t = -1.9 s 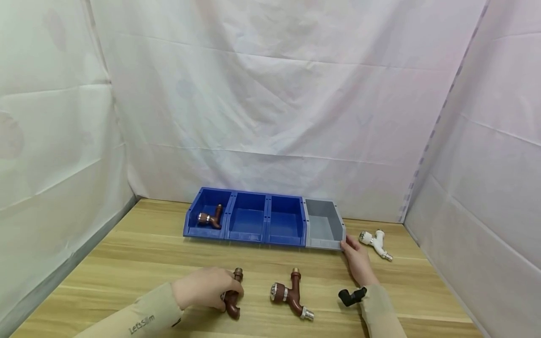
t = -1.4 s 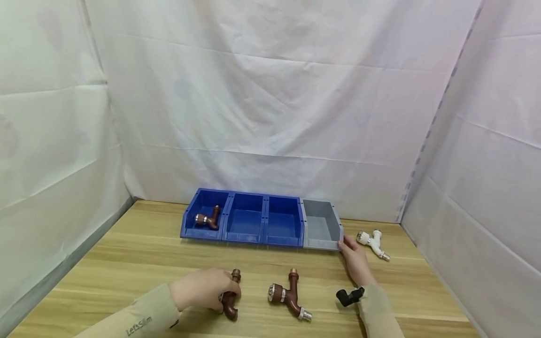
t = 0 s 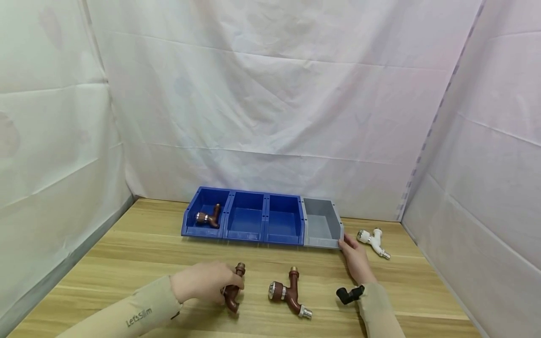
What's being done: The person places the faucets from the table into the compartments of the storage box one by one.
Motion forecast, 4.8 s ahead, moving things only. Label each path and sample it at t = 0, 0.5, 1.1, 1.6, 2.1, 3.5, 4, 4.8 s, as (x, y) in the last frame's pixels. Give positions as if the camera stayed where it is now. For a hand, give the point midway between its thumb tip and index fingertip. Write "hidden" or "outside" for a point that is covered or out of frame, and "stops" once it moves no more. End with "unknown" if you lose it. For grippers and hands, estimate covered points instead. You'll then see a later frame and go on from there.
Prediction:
brown faucet with curved spout: (231, 291) (233, 285) (233, 283) (234, 279) (234, 273) (235, 263) (237, 259) (239, 254)
left hand: (231, 300) (235, 297) (234, 294) (233, 289) (233, 282) (234, 271) (237, 268) (241, 262)

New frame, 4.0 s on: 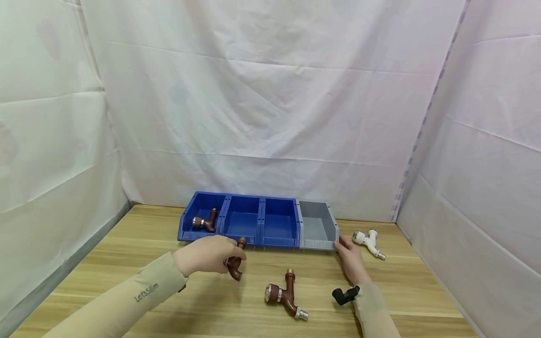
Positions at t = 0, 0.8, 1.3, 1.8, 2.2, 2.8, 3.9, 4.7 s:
brown faucet with curved spout: (233, 262) (235, 256) (236, 253) (237, 250) (238, 248) (240, 246) (242, 241) (242, 236)
left hand: (233, 271) (237, 264) (237, 261) (237, 258) (238, 257) (241, 254) (244, 248) (245, 245)

